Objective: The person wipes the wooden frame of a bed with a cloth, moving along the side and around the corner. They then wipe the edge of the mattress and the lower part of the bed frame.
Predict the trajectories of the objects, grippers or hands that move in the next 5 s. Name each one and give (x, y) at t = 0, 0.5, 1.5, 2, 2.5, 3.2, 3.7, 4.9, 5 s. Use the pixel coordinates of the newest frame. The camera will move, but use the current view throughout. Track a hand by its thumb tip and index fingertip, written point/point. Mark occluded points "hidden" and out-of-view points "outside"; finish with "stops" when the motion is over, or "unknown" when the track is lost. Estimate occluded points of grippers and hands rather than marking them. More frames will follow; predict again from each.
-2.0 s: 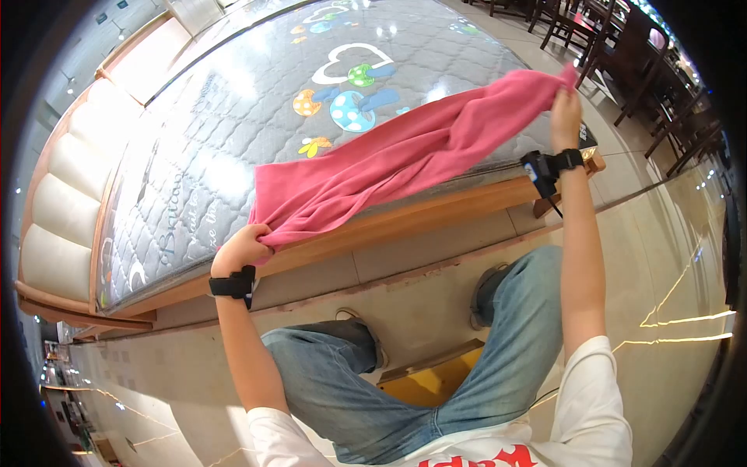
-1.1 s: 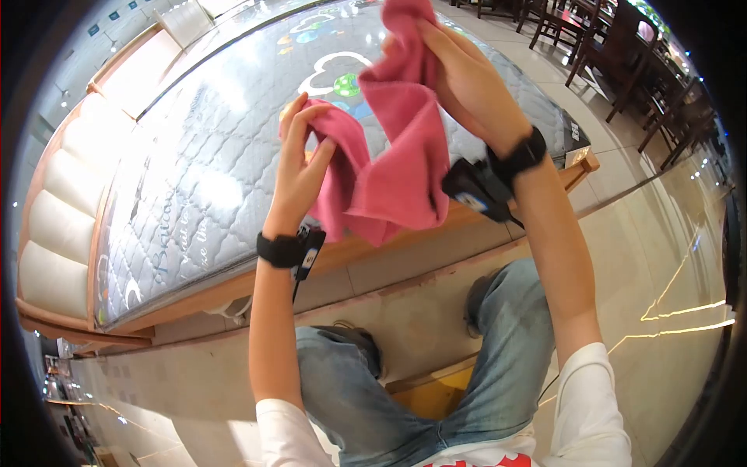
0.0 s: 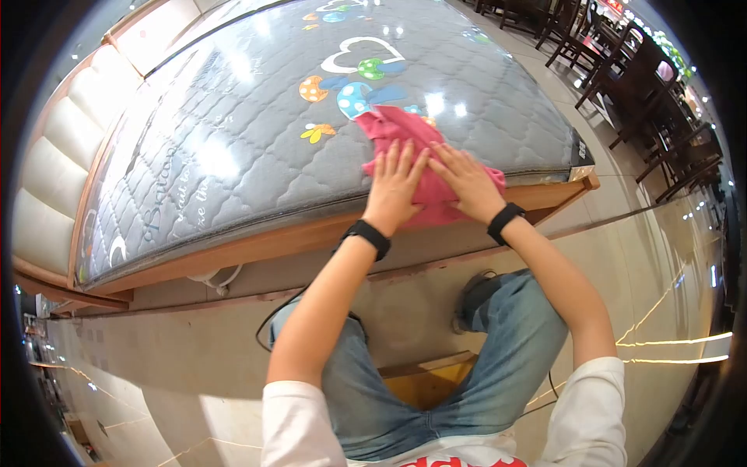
pink cloth: (427, 169) (418, 176) (419, 174) (428, 180) (342, 192) (312, 191) (387, 183) (311, 196) (310, 196)
left hand: (422, 205)/(427, 149) (409, 206)/(414, 149) (409, 198)/(410, 146) (414, 204)/(418, 155) (325, 218)/(324, 168) (317, 225)/(297, 170) (389, 209)/(379, 154) (310, 226)/(293, 175) (311, 226)/(291, 175)
right hand: (451, 201)/(429, 157) (432, 204)/(417, 159) (432, 193)/(421, 164) (434, 185)/(422, 156) (354, 204)/(324, 175) (315, 211)/(297, 183) (402, 195)/(384, 163) (318, 207)/(297, 181) (316, 208)/(295, 182)

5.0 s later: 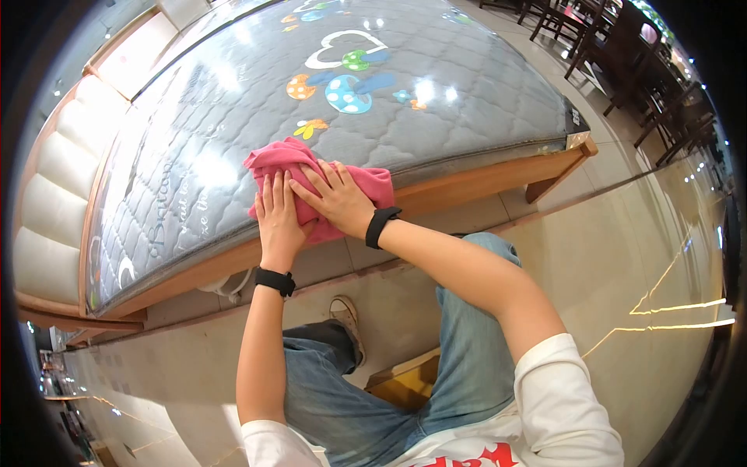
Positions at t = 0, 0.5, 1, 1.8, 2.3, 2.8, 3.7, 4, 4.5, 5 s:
pink cloth: (309, 190) (325, 185) (374, 173) (367, 175) (339, 179) (345, 179) (376, 176) (375, 192) (355, 208) (281, 234)
left hand: (313, 221)/(288, 172) (328, 210)/(315, 161) (372, 197)/(367, 146) (366, 196)/(355, 151) (342, 207)/(328, 161) (350, 203)/(336, 158) (369, 194)/(369, 168) (376, 225)/(381, 208) (364, 237)/(359, 217) (294, 261)/(283, 238)
right hand: (317, 202)/(293, 178) (334, 199)/(317, 173) (385, 184)/(370, 155) (373, 184)/(355, 156) (345, 196)/(325, 167) (353, 191)/(336, 166) (392, 194)/(376, 174) (402, 226)/(386, 215) (383, 227)/(365, 220) (304, 252)/(291, 248)

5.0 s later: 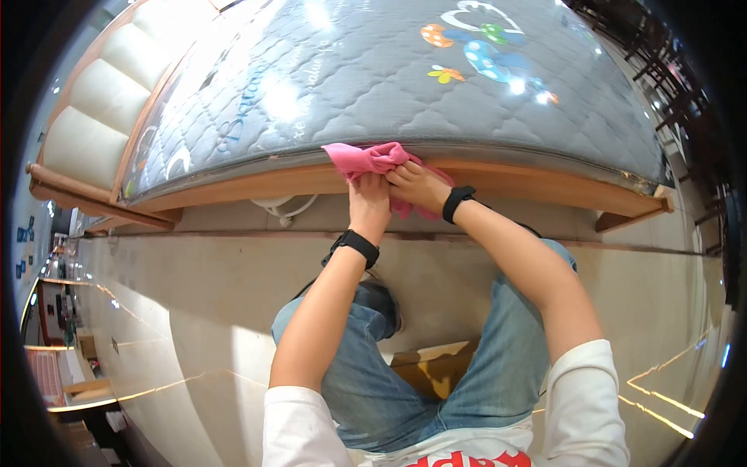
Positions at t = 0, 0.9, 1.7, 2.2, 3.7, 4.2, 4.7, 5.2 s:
pink cloth: (384, 166) (511, 169) (455, 165) (408, 165) (494, 159) (395, 160) (447, 166) (553, 177)
left hand: (386, 198)/(385, 171) (519, 207)/(517, 179) (468, 203)/(460, 175) (426, 194)/(418, 167) (501, 198)/(501, 170) (410, 198)/(404, 169) (470, 195)/(465, 170) (570, 213)/(566, 181)
right hand: (403, 193)/(391, 184) (531, 195)/(522, 186) (475, 191)/(470, 181) (432, 187)/(424, 178) (507, 186)/(502, 171) (415, 189)/(405, 174) (473, 191)/(464, 177) (566, 202)/(561, 186)

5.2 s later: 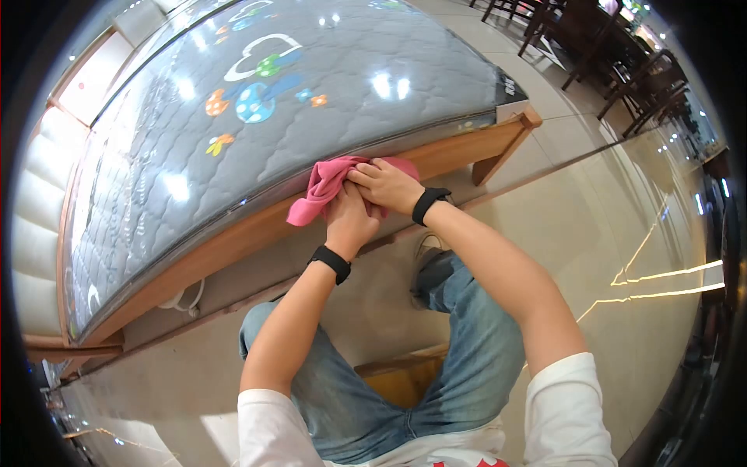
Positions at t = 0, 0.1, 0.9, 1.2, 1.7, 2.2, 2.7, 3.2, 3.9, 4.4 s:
pink cloth: (338, 181) (347, 178) (272, 210) (238, 228) (264, 218) (309, 194) (289, 202) (246, 226) (281, 207) (304, 198)
left hand: (376, 204)/(354, 176) (382, 201)/(362, 175) (297, 234)/(284, 212) (261, 252)/(248, 232) (295, 231)/(277, 211) (342, 213)/(323, 191) (320, 222)/(305, 202) (278, 242)/(264, 227) (319, 226)/(306, 212) (338, 220)/(322, 199)
right hand: (368, 195)/(354, 184) (375, 192)/(361, 182) (299, 221)/(287, 215) (265, 240)/(250, 232) (295, 223)/(279, 216) (336, 204)/(323, 194) (315, 214)/(299, 202) (274, 230)/(260, 224) (309, 219)/(294, 210) (330, 213)/(315, 199)

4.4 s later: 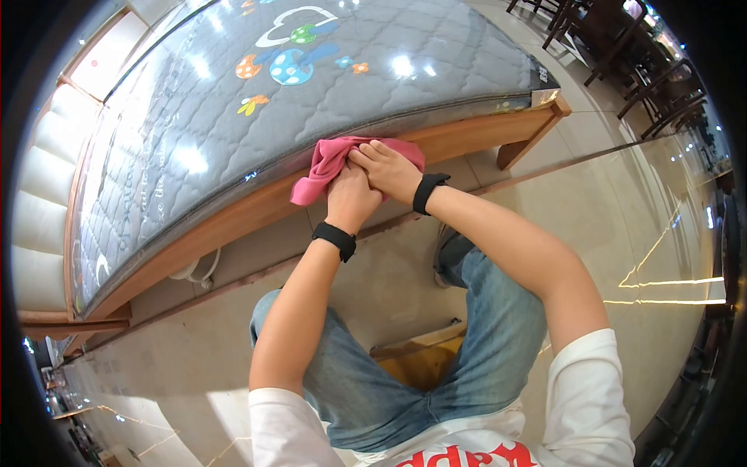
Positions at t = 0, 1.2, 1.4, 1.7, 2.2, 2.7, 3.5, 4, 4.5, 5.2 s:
pink cloth: (343, 161) (238, 210) (245, 206) (289, 184) (327, 171) (256, 201) (251, 225) (350, 176) (289, 160) (211, 184)
left hand: (377, 186)/(362, 163) (264, 229)/(252, 214) (278, 225)/(265, 212) (326, 203)/(306, 180) (362, 201)/(342, 169) (277, 222)/(273, 218) (276, 244)/(274, 235) (360, 206)/(360, 191) (293, 177)/(277, 139) (213, 210)/(194, 166)
right hand: (370, 178)/(355, 163) (263, 224)/(247, 215) (277, 219)/(262, 211) (320, 200)/(309, 191) (362, 187)/(349, 180) (282, 212)/(275, 210) (276, 226)/(261, 224) (381, 180)/(382, 177) (314, 166)/(290, 150) (222, 191)/(201, 168)

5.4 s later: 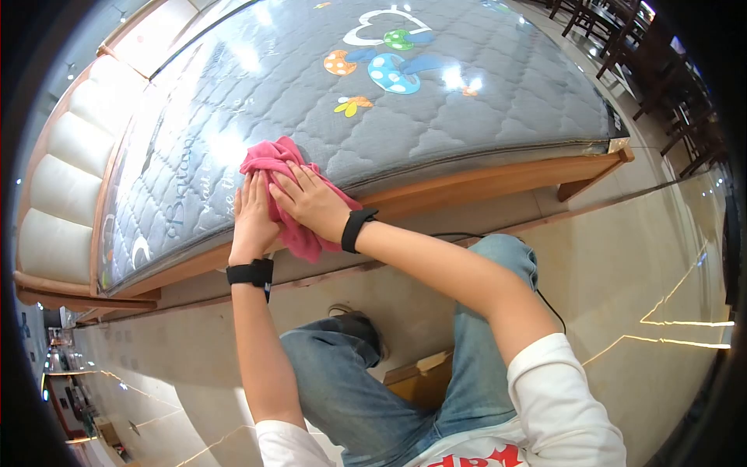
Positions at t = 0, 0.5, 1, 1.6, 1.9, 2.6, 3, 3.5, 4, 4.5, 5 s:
pink cloth: (287, 194) (447, 150) (485, 147) (341, 179) (349, 176) (483, 153) (428, 160) (352, 173) (378, 173) (497, 146) (517, 143)
left hand: (276, 220)/(261, 172) (444, 172)/(437, 113) (480, 169)/(476, 112) (337, 202)/(322, 146) (347, 200)/(332, 144) (478, 172)/(475, 122) (419, 177)/(416, 123) (337, 193)/(331, 142) (376, 196)/(354, 143) (491, 170)/(482, 113) (508, 166)/(504, 111)
right hand: (289, 206)/(274, 183) (469, 161)/(452, 134) (503, 164)/(488, 127) (350, 187)/(335, 162) (366, 184)/(348, 165) (504, 164)/(492, 136) (439, 171)/(430, 133) (359, 187)/(345, 159) (402, 185)/(380, 166) (519, 157)/(507, 136) (526, 155)/(523, 128)

